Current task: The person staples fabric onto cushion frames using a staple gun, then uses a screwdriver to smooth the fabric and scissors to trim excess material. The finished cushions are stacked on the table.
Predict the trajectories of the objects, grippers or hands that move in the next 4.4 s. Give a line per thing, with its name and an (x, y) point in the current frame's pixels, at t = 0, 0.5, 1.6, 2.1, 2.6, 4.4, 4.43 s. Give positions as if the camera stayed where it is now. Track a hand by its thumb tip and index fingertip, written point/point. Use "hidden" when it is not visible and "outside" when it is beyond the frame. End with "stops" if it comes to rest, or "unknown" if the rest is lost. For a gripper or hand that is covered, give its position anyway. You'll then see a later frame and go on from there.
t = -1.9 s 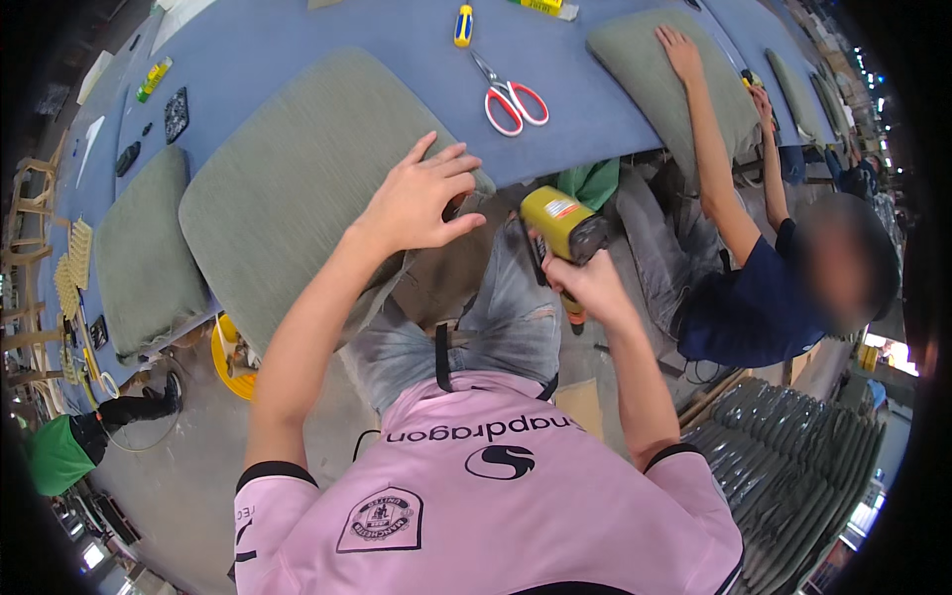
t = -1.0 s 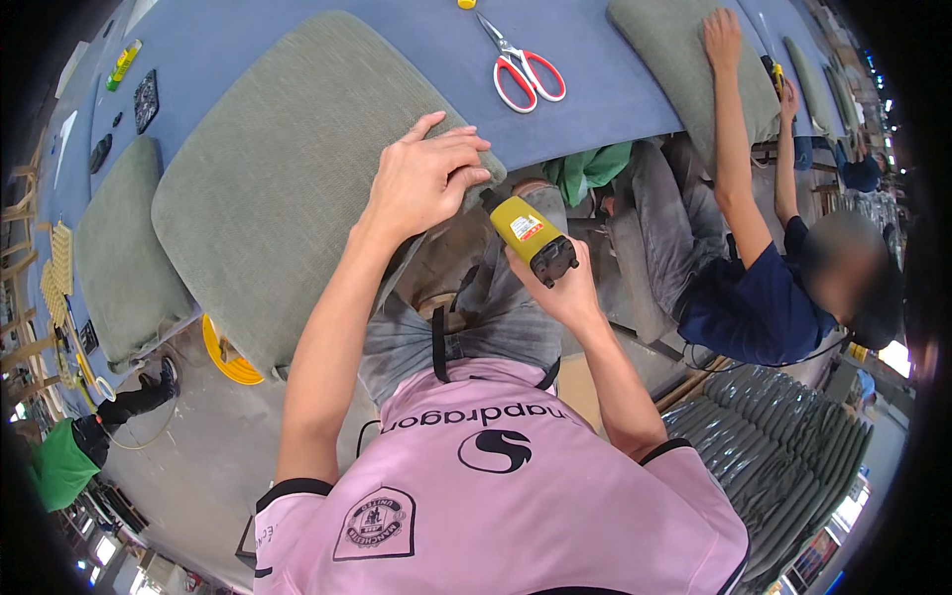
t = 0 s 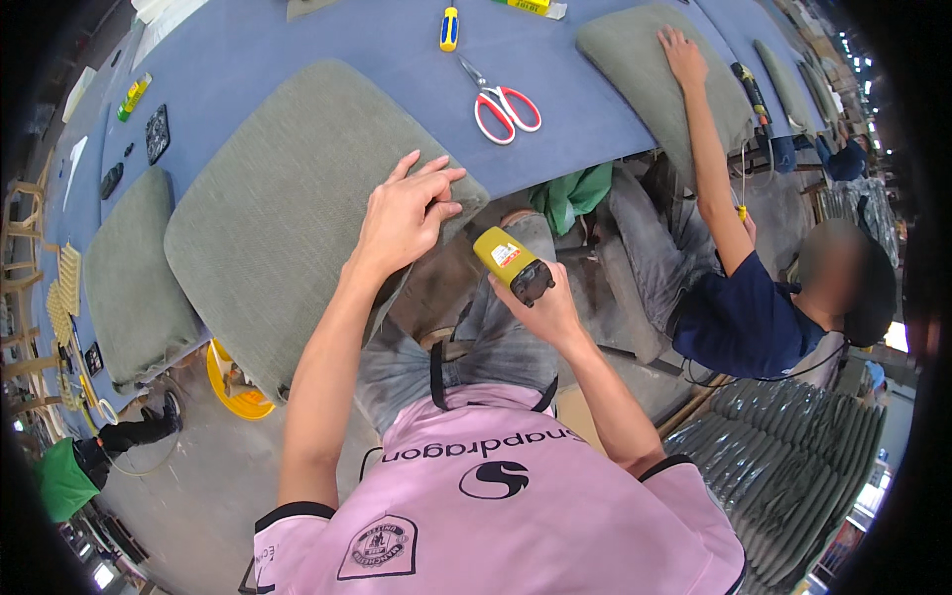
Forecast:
yellow and black staple gun: (510, 263) (515, 269) (505, 265) (500, 260) (497, 272) (489, 279) (489, 276)
left hand: (452, 206)/(432, 208) (451, 206)/(437, 209) (443, 219)/(422, 219) (440, 221)/(422, 217) (440, 225)/(417, 234) (429, 245)/(406, 244) (428, 243)/(405, 242)
right hand: (495, 286)/(501, 261) (494, 299)/(501, 265) (488, 286)/(494, 266) (484, 283)/(490, 263) (483, 301)/(491, 268) (472, 301)/(478, 294) (471, 299)/(478, 293)

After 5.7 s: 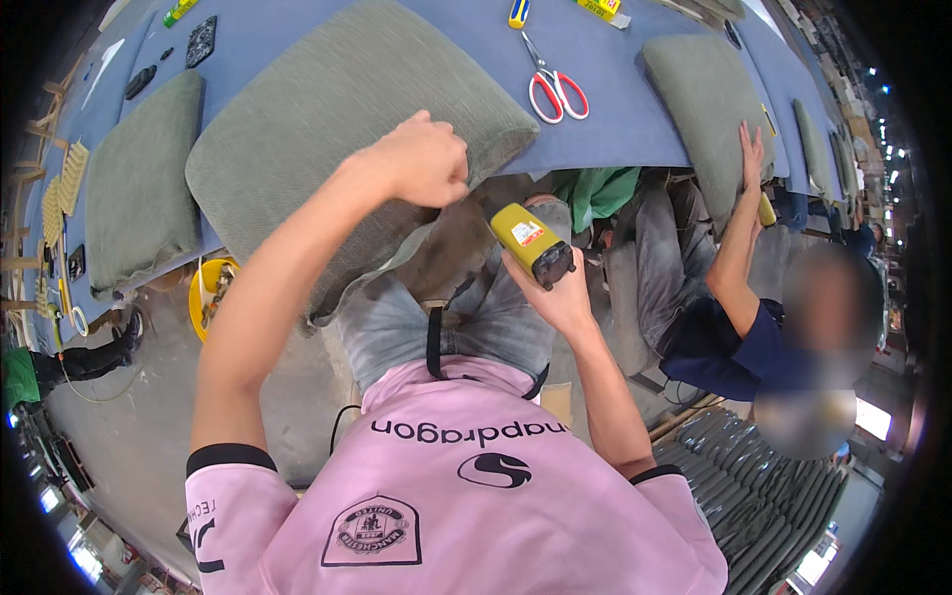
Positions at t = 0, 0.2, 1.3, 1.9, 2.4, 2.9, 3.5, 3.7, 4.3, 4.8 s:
yellow and black staple gun: (528, 242) (510, 235) (507, 243) (504, 240) (496, 251) (497, 245) (492, 252) (489, 257) (480, 257) (476, 265)
left hand: (460, 189)/(428, 185) (460, 188)/(424, 183) (451, 199)/(414, 189) (449, 199)/(417, 195) (443, 202)/(406, 194) (448, 199)/(416, 198) (444, 206)/(414, 206) (439, 208)/(409, 206) (433, 210)/(403, 208) (418, 220)/(387, 209)
right hand: (505, 263)/(514, 241) (494, 258)/(501, 237) (489, 266)/(494, 241) (485, 265)/(492, 242) (480, 273)/(488, 248) (479, 268)/(486, 248) (472, 277)/(476, 258) (471, 277)/(477, 255) (461, 281)/(467, 268) (459, 291)/(465, 268)

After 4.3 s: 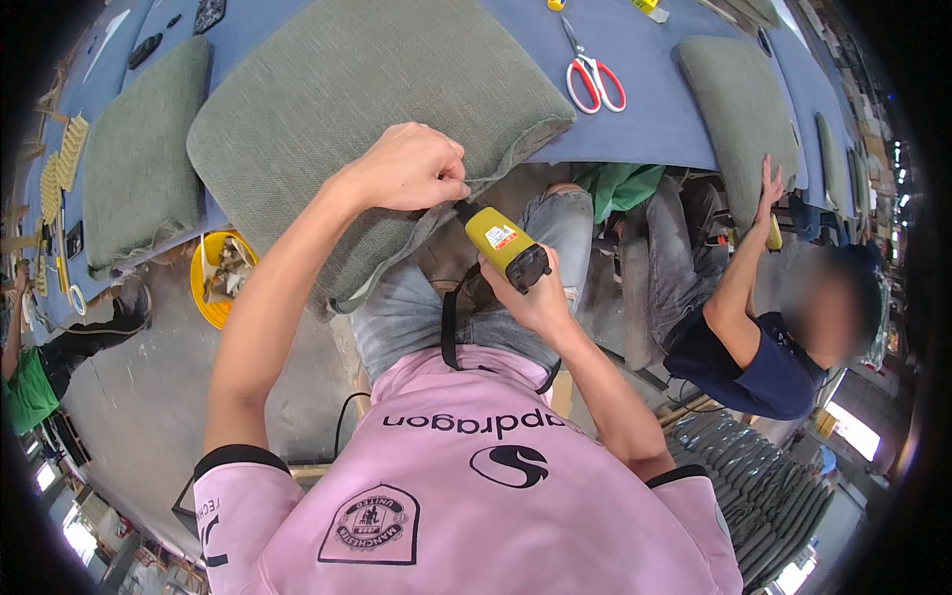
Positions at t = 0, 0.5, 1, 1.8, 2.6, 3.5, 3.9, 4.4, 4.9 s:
gray-green fabric cushion: (364, 107) (368, 114) (373, 107) (393, 93) (386, 90) (372, 97) (375, 110) (380, 99) (375, 102)
yellow and black staple gun: (504, 245) (501, 255) (493, 253) (531, 211) (537, 211) (535, 216) (533, 225) (520, 226) (521, 242)
left hand: (459, 194)/(427, 189) (443, 203)/(410, 190) (449, 199)/(418, 194) (474, 167)/(436, 153) (470, 187)/(437, 182) (467, 185)/(436, 176) (466, 186)/(434, 181) (475, 184)/(445, 184) (447, 200)/(424, 193)
right hand: (483, 270)/(491, 256) (481, 280)/(489, 256) (479, 277)/(487, 253) (520, 236)/(526, 208) (517, 237)/(525, 208) (512, 246)/(517, 215) (514, 253)/(516, 228) (504, 252)/(507, 228) (503, 265)/(505, 240)

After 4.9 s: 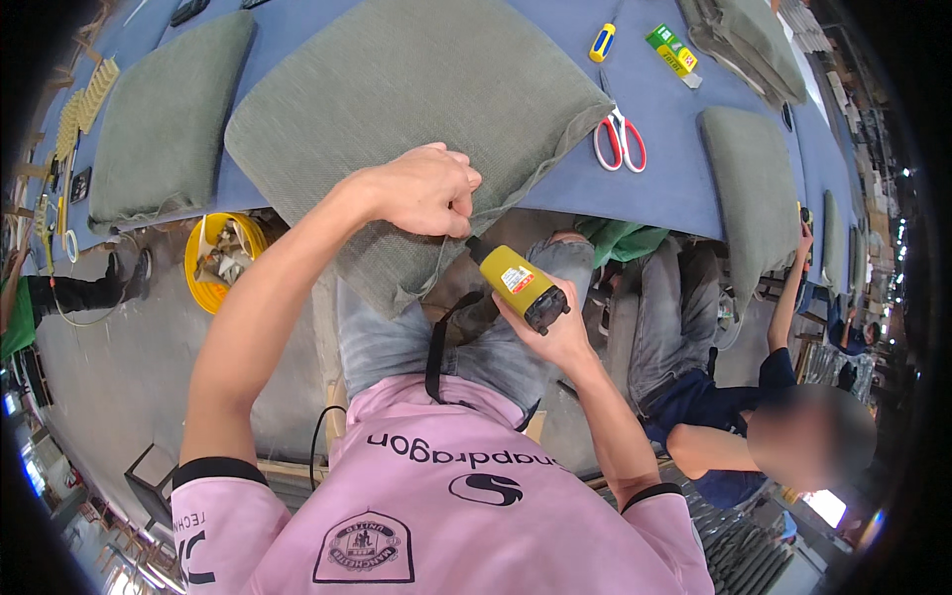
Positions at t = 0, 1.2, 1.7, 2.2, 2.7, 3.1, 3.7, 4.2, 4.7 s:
gray-green fabric cushion: (405, 122) (434, 119) (443, 118) (445, 127) (426, 131) (439, 132) (422, 135) (427, 118) (446, 114)
yellow and black staple gun: (521, 287) (487, 294) (480, 292) (498, 324) (471, 312) (486, 310) (472, 318) (473, 310) (514, 319)
left hand: (457, 234)/(435, 223) (442, 230)/(417, 224) (447, 220)/(422, 216) (438, 255)/(406, 238) (433, 252)/(405, 239) (437, 239)/(400, 236) (426, 261)/(396, 246) (434, 240)/(405, 232) (457, 256)/(419, 244)
right hand: (500, 307)/(505, 283) (479, 320)/(493, 283) (475, 324)/(489, 289) (487, 348)/(500, 313) (468, 341)/(472, 301) (473, 333)/(486, 300) (458, 348)/(468, 303) (466, 337)/(478, 310) (502, 341)/(519, 302)

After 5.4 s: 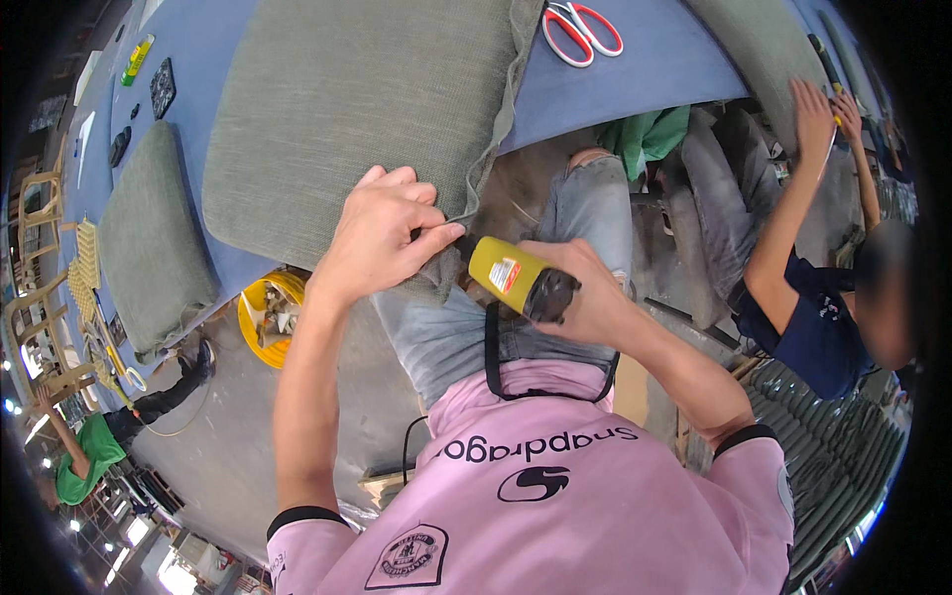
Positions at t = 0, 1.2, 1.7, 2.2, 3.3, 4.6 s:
gray-green fabric cushion: (369, 112) (359, 124) (354, 116) (355, 124) (363, 130) (338, 91)
yellow and black staple gun: (519, 278) (522, 282) (499, 277) (512, 287) (508, 291) (644, 12)
left hand: (453, 238)/(416, 239) (435, 246)/(401, 243) (436, 234)/(405, 238) (424, 248)/(394, 247) (442, 267)/(408, 206) (398, 270)/(359, 243)
right hand: (521, 310)/(520, 267) (517, 310)/(512, 266) (504, 305)/(507, 264) (503, 311)/(503, 274) (492, 321)/(490, 290) (582, 49)/(608, 0)

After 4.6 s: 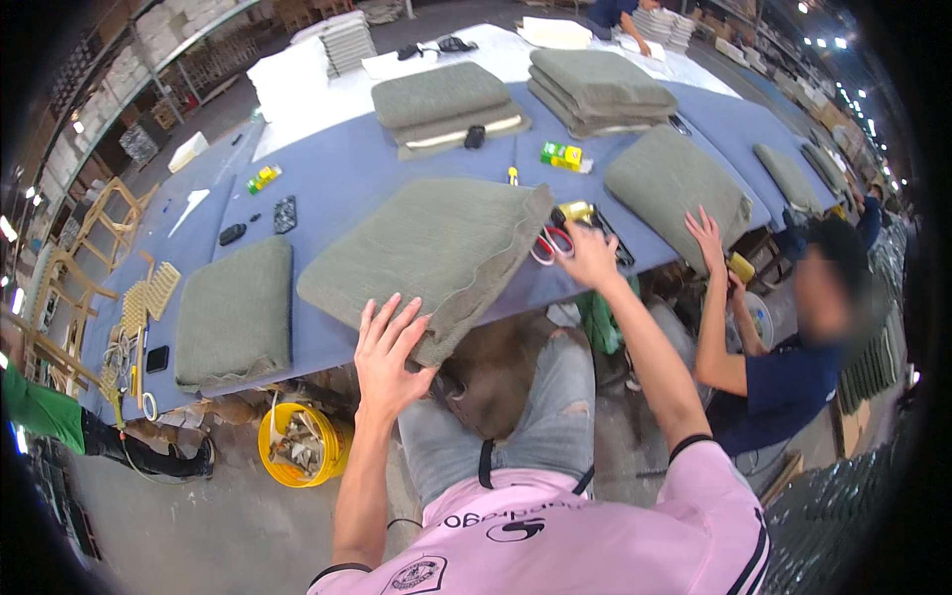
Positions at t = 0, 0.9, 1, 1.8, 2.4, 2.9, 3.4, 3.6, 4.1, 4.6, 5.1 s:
gray-green fabric cushion: (427, 260) (462, 369) (461, 369) (465, 368) (469, 367) (454, 367) stops
yellow and blue screwdriver: (513, 174) (513, 174) (513, 174) (513, 174) (513, 174) (513, 174) (460, 219) (417, 222) (399, 230) (408, 236) (414, 238)
left hand: (436, 357)/(426, 324) (363, 340)/(334, 316) (363, 337)/(337, 312) (364, 316)/(357, 312) (360, 311)/(351, 318) (336, 287)/(330, 299) (338, 297)/(330, 305) stops
right hand: (554, 259)/(570, 223) (574, 334)/(596, 308) (571, 342)/(592, 313) (562, 359)/(580, 325) (566, 355)/(575, 329) (510, 185)/(523, 161) (463, 214)/(471, 216) (412, 215)/(418, 215) (395, 211)/(403, 217) (404, 213)/(410, 220) (412, 219)/(421, 226)

